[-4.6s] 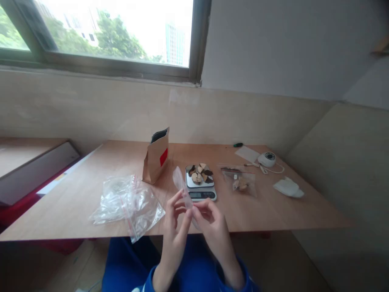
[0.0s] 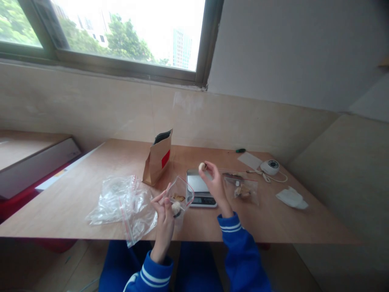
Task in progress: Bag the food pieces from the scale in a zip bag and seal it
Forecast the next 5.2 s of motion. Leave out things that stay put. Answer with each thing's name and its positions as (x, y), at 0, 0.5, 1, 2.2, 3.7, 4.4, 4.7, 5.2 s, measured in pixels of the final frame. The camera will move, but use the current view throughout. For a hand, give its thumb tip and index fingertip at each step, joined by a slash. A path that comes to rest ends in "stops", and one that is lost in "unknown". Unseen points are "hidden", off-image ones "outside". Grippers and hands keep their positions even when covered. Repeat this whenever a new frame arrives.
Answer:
clear zip bag with red seal: (179, 203) (178, 203) (185, 224) (198, 219) (195, 216) (192, 216) (191, 216) (192, 221)
handful of dried food slices: (177, 207) (175, 203) (186, 223) (197, 223) (195, 218) (192, 220) (192, 219) (193, 224)
left hand: (166, 198)/(165, 190) (163, 194)/(167, 188) (175, 192)/(186, 193) (196, 222)/(198, 218) (170, 207)/(169, 207) (174, 206)/(173, 207) (176, 207)/(175, 209) (173, 208)/(170, 209)
right hand: (201, 172)/(204, 163) (202, 186)/(196, 177) (211, 199)/(207, 202) (217, 203)/(212, 203) (226, 205)/(223, 207) (215, 203)/(211, 203) (215, 204)/(210, 205) (215, 207)/(213, 212)

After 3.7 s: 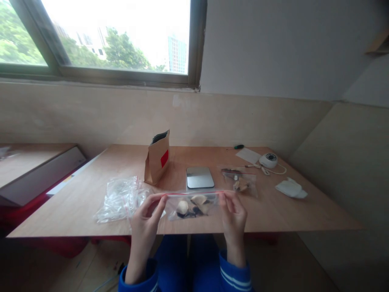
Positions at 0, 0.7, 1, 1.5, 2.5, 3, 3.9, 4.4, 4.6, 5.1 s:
clear zip bag with red seal: (191, 206) (189, 207) (189, 208) (189, 211) (189, 208) (190, 210) (189, 213) (186, 216) stops
handful of dried food slices: (191, 208) (189, 210) (189, 210) (190, 214) (189, 210) (190, 212) (189, 215) (185, 219) stops
left hand: (168, 198)/(167, 199) (172, 198)/(171, 200) (174, 199)/(173, 201) (171, 200)/(168, 202) (174, 201)/(172, 203) (173, 202)/(173, 201) (176, 204)/(174, 205) (176, 209)/(175, 205) (177, 209)/(175, 208) (176, 209)/(174, 210)
right hand: (220, 194)/(217, 197) (211, 194)/(207, 195) (211, 196)/(207, 198) (211, 198)/(209, 203) (206, 196)/(203, 198) (205, 199)/(202, 196) (202, 203)/(200, 205) (195, 207)/(192, 208) (196, 208)/(193, 208) (197, 206)/(196, 211)

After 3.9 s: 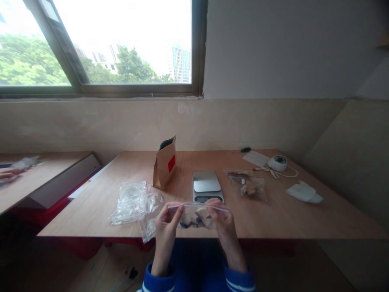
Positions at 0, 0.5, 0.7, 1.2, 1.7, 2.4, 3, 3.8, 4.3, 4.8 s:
clear zip bag with red seal: (196, 216) (193, 219) (192, 220) (193, 220) (192, 221) (189, 223) (189, 222) (201, 223) (257, 197) (239, 187)
handful of dried food slices: (196, 218) (192, 222) (192, 222) (193, 223) (192, 225) (189, 225) (189, 226) (202, 228) (255, 198) (239, 188)
left hand: (183, 207)/(182, 208) (184, 212)/(182, 208) (184, 212)/(183, 211) (183, 212)/(181, 213) (183, 214)/(181, 210) (184, 215)/(182, 217) (188, 214)/(186, 213) (186, 214)/(190, 211) (170, 207)/(174, 207) (164, 202)/(161, 198)
right hand: (208, 207)/(206, 209) (201, 210)/(198, 211) (203, 211)/(200, 211) (204, 210)/(203, 214) (200, 214)/(195, 213) (196, 212)/(197, 218) (192, 213)/(192, 214) (212, 206)/(209, 204) (268, 187)/(284, 186) (241, 182)/(253, 178)

